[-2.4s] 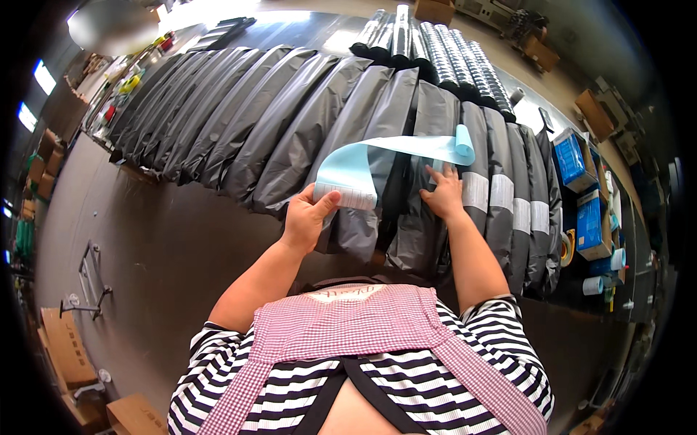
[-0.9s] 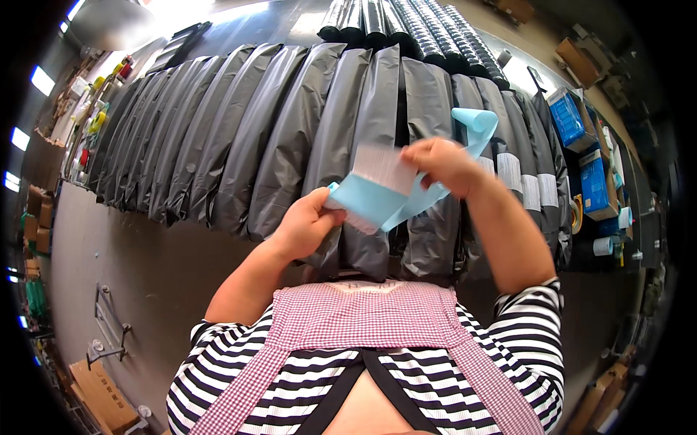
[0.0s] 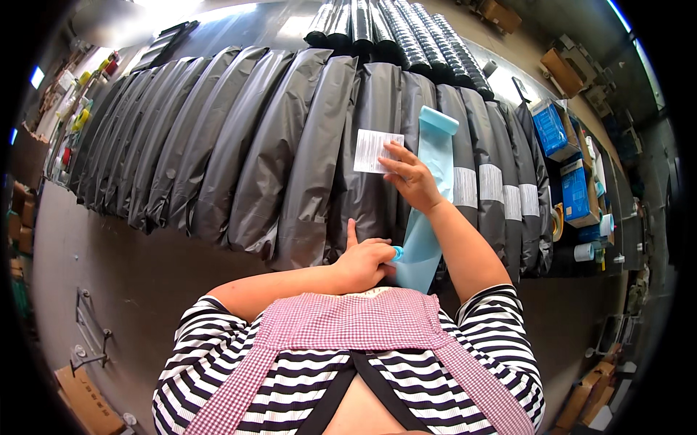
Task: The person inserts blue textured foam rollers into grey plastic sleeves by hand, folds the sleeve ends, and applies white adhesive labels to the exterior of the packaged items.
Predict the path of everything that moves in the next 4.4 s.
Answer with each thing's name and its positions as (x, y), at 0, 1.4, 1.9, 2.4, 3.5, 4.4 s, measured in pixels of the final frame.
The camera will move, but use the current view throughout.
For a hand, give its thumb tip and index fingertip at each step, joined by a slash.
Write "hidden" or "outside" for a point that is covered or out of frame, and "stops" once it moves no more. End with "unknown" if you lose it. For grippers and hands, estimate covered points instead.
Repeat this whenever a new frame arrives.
label roll with blue backing strip: (405, 257) (352, 205) (322, 192) (300, 197) (363, 247) (68, 177)
white adhesive label: (378, 151) (357, 155) stops
white adhesive label: hidden hidden hidden hidden (313, 133) (407, 103)
left hand: (388, 272)/(387, 264) (332, 186)/(341, 197) (313, 201)/(320, 191) (300, 211)/(306, 199) (361, 269)/(351, 255) (87, 178)/(89, 186)
right hand: (388, 177)/(381, 162) (352, 251)/(340, 232) (334, 216)/(338, 182) (312, 219)/(312, 200) (324, 148)/(326, 132) (425, 127)/(414, 116)

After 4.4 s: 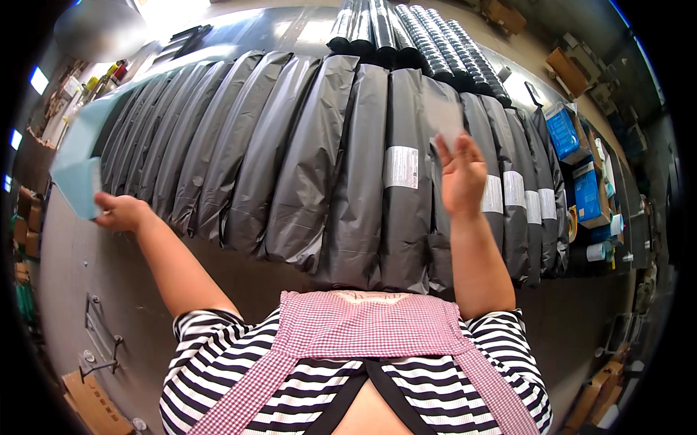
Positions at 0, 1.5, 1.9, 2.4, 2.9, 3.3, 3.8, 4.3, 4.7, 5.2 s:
label roll with blue backing strip: (83, 187) (277, 167) (348, 129) (360, 132) (340, 126) (311, 139) (299, 193) (303, 183) (298, 192) (303, 202)
white adhesive label: (443, 115) (356, 163) (360, 164) (360, 164) (356, 163) (363, 162) (354, 171) stops
left hand: (105, 188)/(107, 196) (254, 183)/(275, 169) (322, 132)/(332, 133) (341, 125)/(347, 130) (322, 121)/(326, 122) (285, 137)/(296, 137) (269, 173)/(295, 183) (291, 198)/(292, 184) (290, 198)/(295, 183) (283, 207)/(287, 192)
right hand: (464, 140)/(452, 128) (350, 164)/(351, 141) (375, 162)/(375, 142) (360, 182)/(357, 162) (346, 179)/(349, 156) (341, 201)/(342, 181) (313, 223)/(292, 210) (312, 189)/(317, 173) (313, 210)/(311, 187) (337, 140)/(337, 149)

